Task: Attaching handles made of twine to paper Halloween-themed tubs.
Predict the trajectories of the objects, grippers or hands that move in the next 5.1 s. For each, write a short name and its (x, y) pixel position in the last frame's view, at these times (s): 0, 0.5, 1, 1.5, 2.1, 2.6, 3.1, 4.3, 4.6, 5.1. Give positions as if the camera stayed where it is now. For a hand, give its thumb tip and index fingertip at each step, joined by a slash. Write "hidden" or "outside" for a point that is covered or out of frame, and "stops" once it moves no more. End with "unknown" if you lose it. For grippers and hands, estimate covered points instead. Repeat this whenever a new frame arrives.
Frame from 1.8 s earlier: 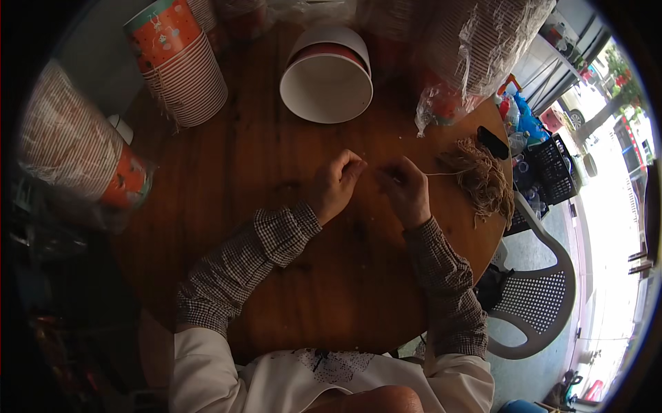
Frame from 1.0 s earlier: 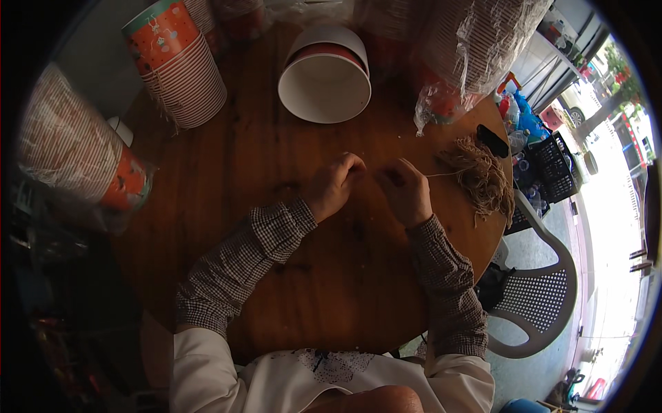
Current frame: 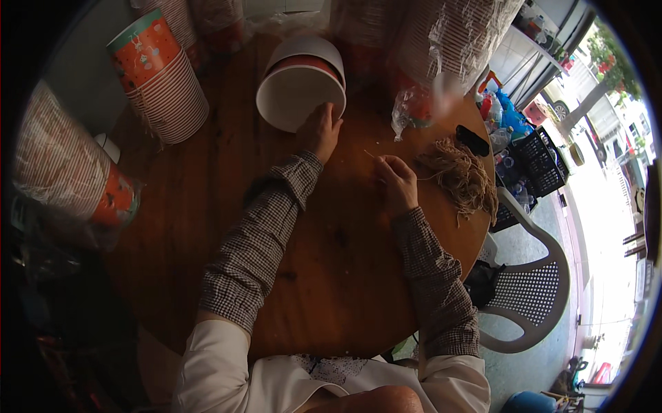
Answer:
orange Halloween paper tub: (301, 94) (305, 96) (303, 134) (292, 158) (294, 158) (292, 160) (294, 159) (306, 166) (302, 166) (288, 168)
strand of twine: (419, 178) (416, 181) (392, 183) (377, 203) stops
left hand: (343, 120)/(335, 106) (346, 132)/(336, 115) (317, 181)/(309, 171) (311, 212)/(303, 195) (313, 213)/(305, 194) (318, 217)/(312, 203) (319, 216)/(313, 207) (309, 210)/(310, 205) (310, 217)/(313, 207) (300, 213)/(303, 198)
right hand: (382, 157)/(379, 160) (370, 163)/(368, 164) (349, 180)/(345, 180) (328, 212)/(325, 207) (328, 210)/(328, 204) (326, 207)/(329, 204) (324, 207)/(330, 204) (320, 209)/(325, 210) (319, 212)/(325, 213) (317, 218)/(319, 208)

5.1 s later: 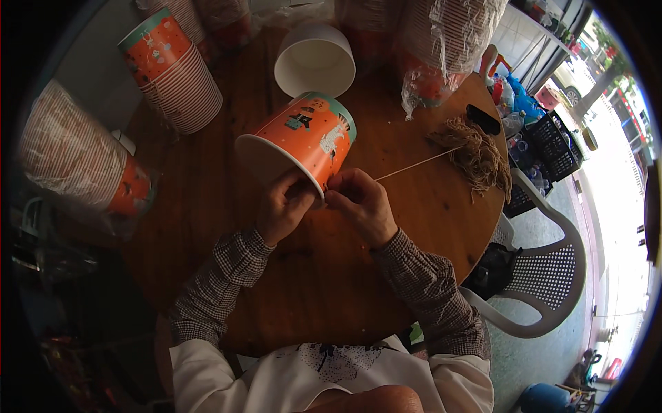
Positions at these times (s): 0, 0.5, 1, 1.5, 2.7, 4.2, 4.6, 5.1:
orange Halloween paper tub: (300, 145) (300, 145) (304, 145) (304, 146) (305, 146) (304, 140) (325, 146) (328, 147)
strand of twine: (389, 174) (391, 174) (386, 183) (387, 181) (398, 179) (403, 186) stops
left hand: (313, 190)/(317, 175) (313, 201)/(307, 198) (323, 199)/(318, 206) (322, 200)/(324, 206) (327, 202)/(324, 199) (332, 197)/(321, 179) (325, 198)/(318, 182) (333, 204)/(325, 185)
right hand: (330, 194)/(332, 184) (337, 191)/(342, 183) (335, 212)/(335, 198) (336, 213)/(336, 199) (345, 206)/(349, 198) (351, 185)/(348, 182) (344, 196)/(350, 187) (341, 198)/(347, 189)

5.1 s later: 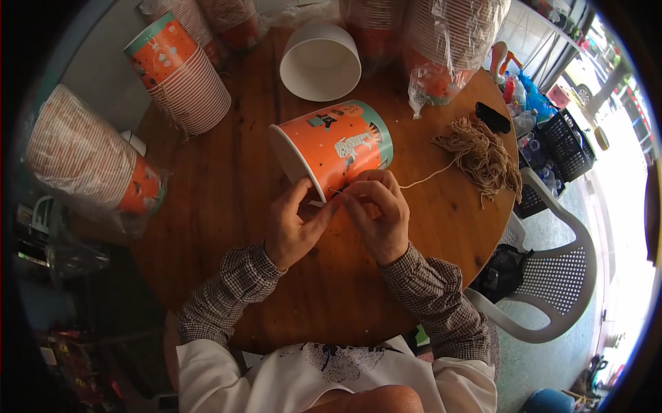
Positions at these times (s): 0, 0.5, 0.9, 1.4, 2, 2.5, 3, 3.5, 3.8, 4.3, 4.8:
orange Halloween paper tub: (331, 148) (335, 148) (314, 143) (295, 144) (265, 140) (270, 143) (274, 117) (267, 134) (269, 143) stops
strand of twine: (409, 186) (406, 186) (397, 185) (393, 175) (381, 169) (382, 159) (344, 154) (322, 196) (321, 202) (329, 193) (331, 194)
left hand: (337, 204)/(329, 186) (331, 204)/(333, 196) (328, 192)/(329, 191) (324, 200)/(324, 197) (296, 169)/(297, 162) (307, 178)/(312, 171) (282, 160)/(281, 156) (295, 169)/(294, 165) (311, 179)/(306, 171) (320, 188)/(312, 169) (311, 181)/(310, 174)
right hand: (344, 199)/(350, 190) (343, 198)/(347, 187) (341, 199)/(341, 183) (342, 197)/(335, 177) (335, 187)/(334, 181) (323, 181)/(318, 173) (414, 138)/(417, 138) (362, 157)/(361, 149) (320, 184)/(324, 167) (323, 186)/(323, 182) (335, 177)/(335, 174)

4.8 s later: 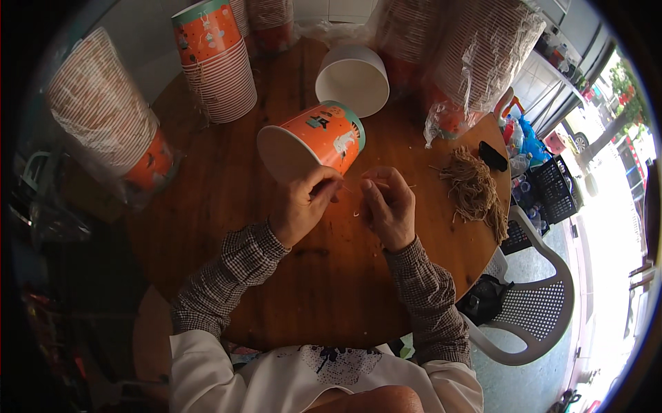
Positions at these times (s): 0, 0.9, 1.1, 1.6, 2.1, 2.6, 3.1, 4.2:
orange Halloween paper tub: (311, 144) (328, 145) (327, 146) (324, 147) (329, 147) (326, 143) (328, 145) (331, 148)
strand of twine: (357, 198) (353, 205) (351, 207) (360, 200) (352, 213) (352, 204) (355, 207) (359, 217)
left hand: (340, 184)/(341, 178) (340, 179)/(339, 179) (342, 181)/(340, 181) (334, 177)/(332, 175) (350, 199)/(348, 196) (345, 185)/(348, 183) (341, 187)/(344, 181) (344, 189)/(352, 193)
right hand: (364, 184)/(364, 181) (364, 191)/(367, 182) (357, 193)/(361, 186) (379, 185)/(382, 181) (358, 194)/(361, 186) (349, 196)/(354, 192) (356, 198)/(361, 194) (362, 194)/(364, 184)

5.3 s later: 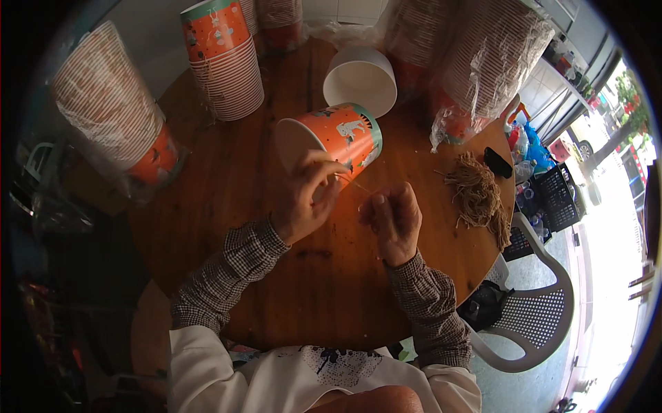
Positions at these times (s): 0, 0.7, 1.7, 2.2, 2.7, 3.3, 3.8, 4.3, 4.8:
orange Halloween paper tub: (329, 142) (329, 150) (340, 236) (343, 224) (319, 164) (319, 152) stops
strand of twine: (366, 191) (386, 186) (370, 145) (376, 140) (383, 108) (347, 157) (320, 155) (358, 181) (365, 177)
left hand: (339, 181)/(346, 169) (330, 172)/(336, 168) (349, 176)/(346, 173) (356, 161)/(352, 159) (304, 117)/(303, 111) (364, 180)/(381, 187) (364, 189)/(363, 179) (357, 172)/(354, 169) (361, 172)/(351, 173)
right hand: (378, 196)/(377, 198) (427, 190)/(437, 180) (419, 99)/(420, 95) (429, 101)/(427, 94) (482, 118)/(474, 91) (417, 139)/(409, 129) (385, 174)/(374, 170) (378, 182)/(375, 184) (376, 183)/(378, 183)

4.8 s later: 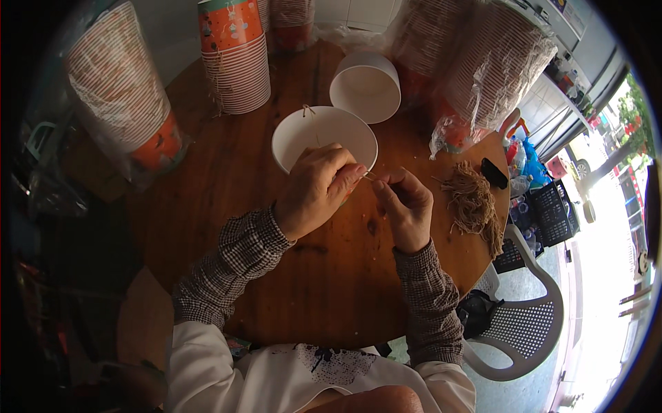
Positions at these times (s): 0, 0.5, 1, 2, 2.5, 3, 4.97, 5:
orange Halloween paper tub: (325, 149) (325, 149) (325, 149) (323, 151) (324, 153) (330, 154) (357, 168) (357, 168)
strand of twine: (366, 176) (367, 176) (368, 176) (347, 148) (349, 149) (355, 157) (372, 158) (369, 158)
left hand: (363, 170)/(353, 170) (362, 176)/(358, 173) (356, 174)/(357, 170) (340, 182)/(346, 169) (341, 184)/(347, 172) (346, 187)/(345, 183) (364, 204)/(367, 202) (365, 203)/(368, 201)
right hand: (377, 182)/(378, 182) (377, 180)/(379, 179) (373, 182)/(376, 177) (365, 192)/(358, 190) (364, 191)/(359, 191) (356, 194)/(354, 193) (370, 208)/(389, 177) (371, 208)/(388, 177)

